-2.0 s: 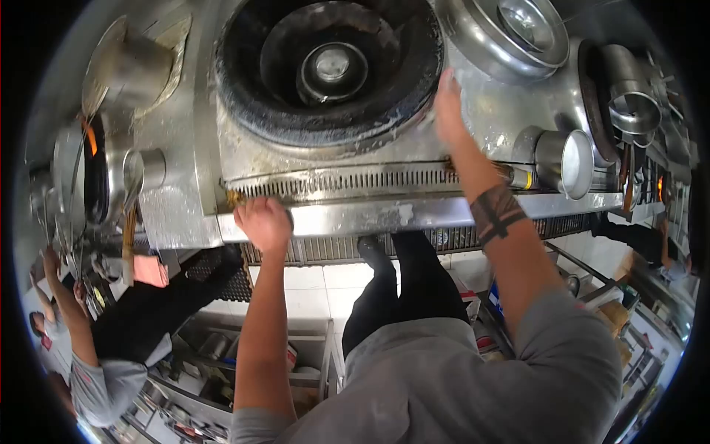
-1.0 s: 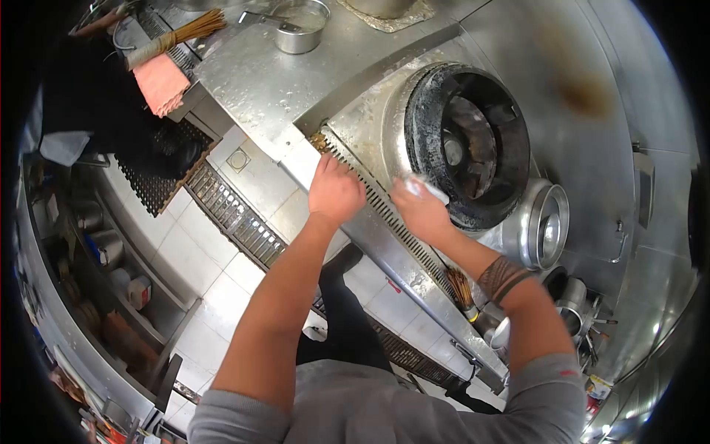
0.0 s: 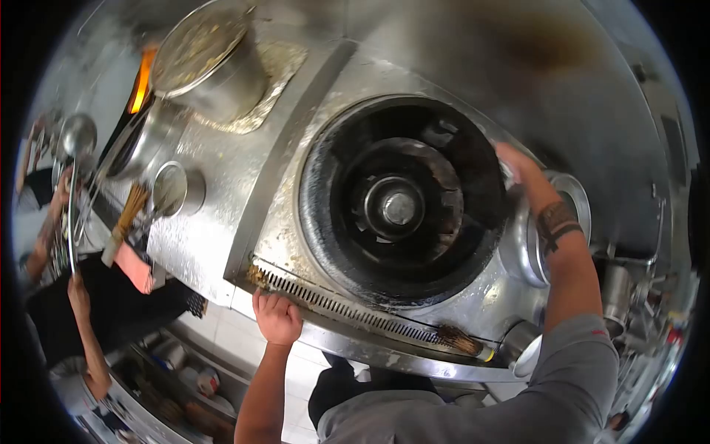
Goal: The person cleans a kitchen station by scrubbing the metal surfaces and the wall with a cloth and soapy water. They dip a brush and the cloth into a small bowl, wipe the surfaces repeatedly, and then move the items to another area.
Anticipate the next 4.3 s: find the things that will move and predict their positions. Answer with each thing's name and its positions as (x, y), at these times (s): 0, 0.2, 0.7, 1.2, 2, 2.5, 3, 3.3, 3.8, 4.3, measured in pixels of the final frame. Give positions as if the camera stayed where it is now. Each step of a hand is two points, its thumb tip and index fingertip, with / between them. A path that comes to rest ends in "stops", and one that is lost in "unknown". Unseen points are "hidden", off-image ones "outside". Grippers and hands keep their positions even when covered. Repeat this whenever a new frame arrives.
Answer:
soapy grey-green scouring cloth: (507, 174) (458, 106) (502, 208) (441, 208) (286, 210) (364, 315) (391, 318) (336, 291) (505, 314) (534, 355)
right hand: (480, 135)/(475, 145) (457, 96)/(454, 109) (508, 167)/(498, 181) (475, 118)/(472, 125) (299, 235)/(298, 226) (365, 320)/(342, 310) (380, 320)/(358, 309) (337, 302)/(313, 290) (501, 316)/(510, 305) (534, 355)/(541, 351)

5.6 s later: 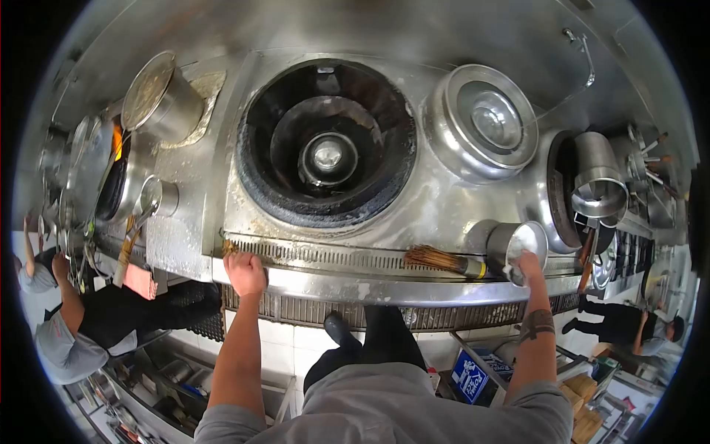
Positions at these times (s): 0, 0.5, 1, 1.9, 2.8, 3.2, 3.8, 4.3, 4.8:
soapy grey-green scouring cloth: (514, 270) (504, 271) (519, 251) (533, 155) (424, 110) (438, 152) (561, 133) (497, 69) (417, 91)
left hand: (252, 253)/(254, 258) (256, 254)/(257, 258) (254, 254)/(253, 256) (318, 262)/(316, 265) (311, 257)/(312, 261) (310, 261)/(311, 266) (311, 260)/(313, 265) stops
right hand: (517, 256)/(517, 246) (506, 261)/(503, 259) (525, 258)/(527, 246) (535, 160)/(538, 156) (436, 129)/(433, 125) (454, 170)/(440, 162) (562, 131)/(562, 130) (471, 70)/(473, 76) (412, 87)/(416, 84)

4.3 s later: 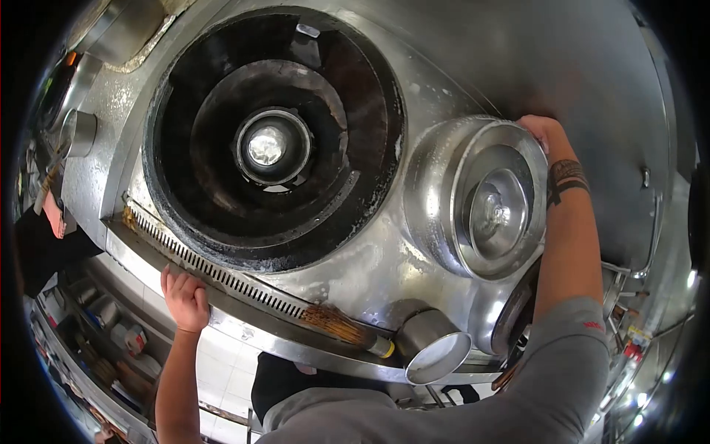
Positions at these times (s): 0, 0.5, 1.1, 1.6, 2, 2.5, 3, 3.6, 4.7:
soapy grey-green scouring cloth: (540, 144) (430, 113) (403, 200) (376, 275) (325, 274) (384, 300) stops
bamboo wok brush with yellow band: (348, 331) (348, 331) (348, 331) (348, 331) (348, 331) (348, 325) (380, 305) (456, 271) (428, 276)
small shallow steel bowl: (498, 213) (498, 213) (498, 213) (498, 213) (498, 213) (498, 213) (493, 221) (491, 187) (542, 208)
left hand: (197, 284)/(199, 286) (197, 284)/(199, 285) (195, 286)/(198, 289) (192, 291)/(194, 292) (193, 294)/(195, 292) (196, 294)/(197, 294) (396, 325)/(389, 306) (467, 252)/(469, 254) (455, 279)/(450, 278)
right hand: (511, 126)/(508, 133) (426, 107)/(433, 105) (416, 158)/(418, 154) (366, 275)/(365, 266) (315, 286)/(320, 274) (354, 341)/(365, 323) (513, 275)/(523, 274) (514, 222)/(520, 210) (539, 245)/(537, 243)

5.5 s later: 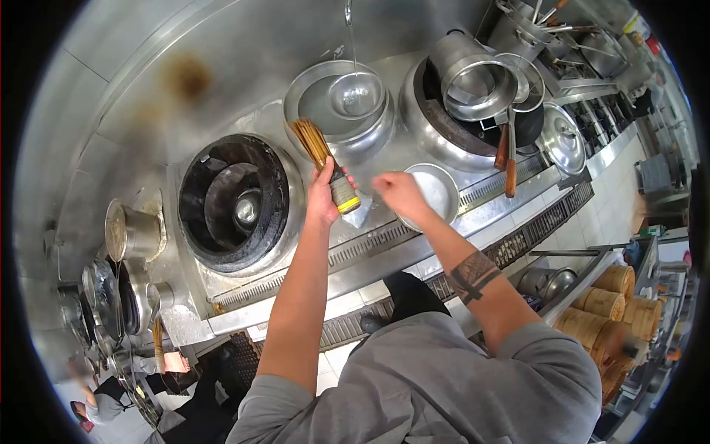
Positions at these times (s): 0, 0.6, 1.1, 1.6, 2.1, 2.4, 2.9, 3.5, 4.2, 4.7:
soapy grey-green scouring cloth: (358, 213) (349, 209) (420, 194) (341, 205) (339, 212) (336, 196) (342, 180) (335, 202) (351, 225) (415, 183)
bamboo wok brush with yellow band: (326, 166) (320, 154) (311, 174) (306, 197) (356, 249) (353, 198) (354, 167) (335, 196) (323, 266) (365, 230)
left hand: (335, 161)/(332, 158) (313, 160)/(320, 163) (318, 178)/(323, 179) (310, 181)/(326, 171) (320, 176)/(327, 178) (331, 167)/(329, 167) (330, 153)/(331, 156) (325, 174)/(327, 181) (316, 188)/(312, 186) (345, 183)/(340, 183)
right hand: (374, 179)/(378, 184) (354, 208)/(346, 197) (420, 192)/(422, 174) (328, 176)/(341, 188) (347, 249)/(342, 238) (359, 221)/(364, 206) (370, 203)/(370, 192) (358, 222)/(355, 215) (340, 254)/(344, 252) (401, 191)/(403, 186)

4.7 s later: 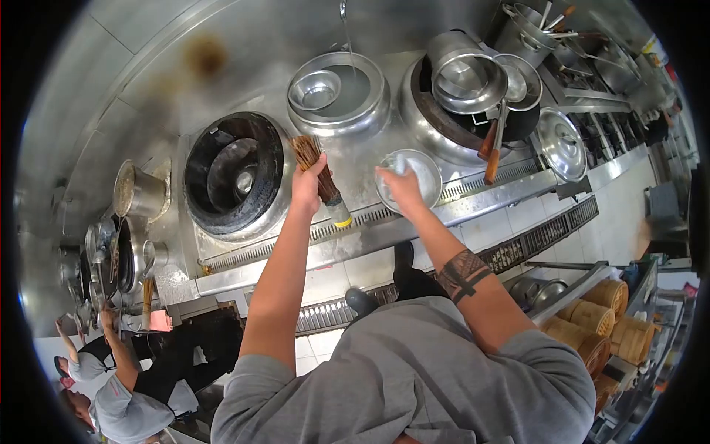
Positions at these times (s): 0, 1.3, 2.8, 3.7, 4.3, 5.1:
soapy grey-green scouring cloth: (397, 165) (404, 183) (404, 183) (404, 183) (404, 183) (396, 176)
bamboo wok brush with yellow band: (322, 181) (336, 167) (314, 137) (313, 126) (495, 120) (463, 103)
small shallow steel bowl: (315, 90) (322, 85) (321, 85) (333, 86) stops
left hand: (326, 154)/(323, 155) (316, 145)/(323, 146) (305, 118)/(314, 123) (345, 121)/(316, 115) (390, 164)/(394, 139) (285, 269)/(283, 260)
right hand: (377, 166)/(382, 164) (340, 83)/(346, 69) (336, 85)/(336, 87) (322, 112)/(328, 114) (484, 96)/(496, 102) (391, 190)/(390, 178)

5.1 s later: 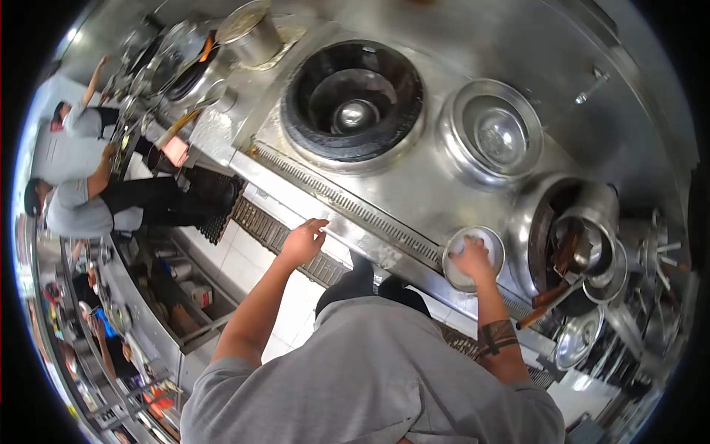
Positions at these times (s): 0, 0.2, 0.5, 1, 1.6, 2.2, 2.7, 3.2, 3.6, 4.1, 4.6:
soapy grey-green scouring cloth: (470, 243) (469, 247) (482, 264) (483, 271) (471, 260) (473, 255) (461, 259) hidden hidden hidden hidden
left hand: (324, 231)/(328, 222) (302, 233)/(305, 224) (283, 204)/(287, 197) (247, 168)/(250, 163) (254, 154)/(257, 149) (265, 158)/(265, 154) stops
right hand: (458, 253)/(465, 242) (459, 254)/(468, 238) (478, 264)/(487, 251) (484, 271)/(489, 268) (457, 259)/(471, 259) (458, 248)/(490, 247) (478, 241)/(477, 239) (467, 239)/(482, 239) (461, 245)/(466, 235) (454, 252)/(461, 242) (471, 244)/(483, 238)

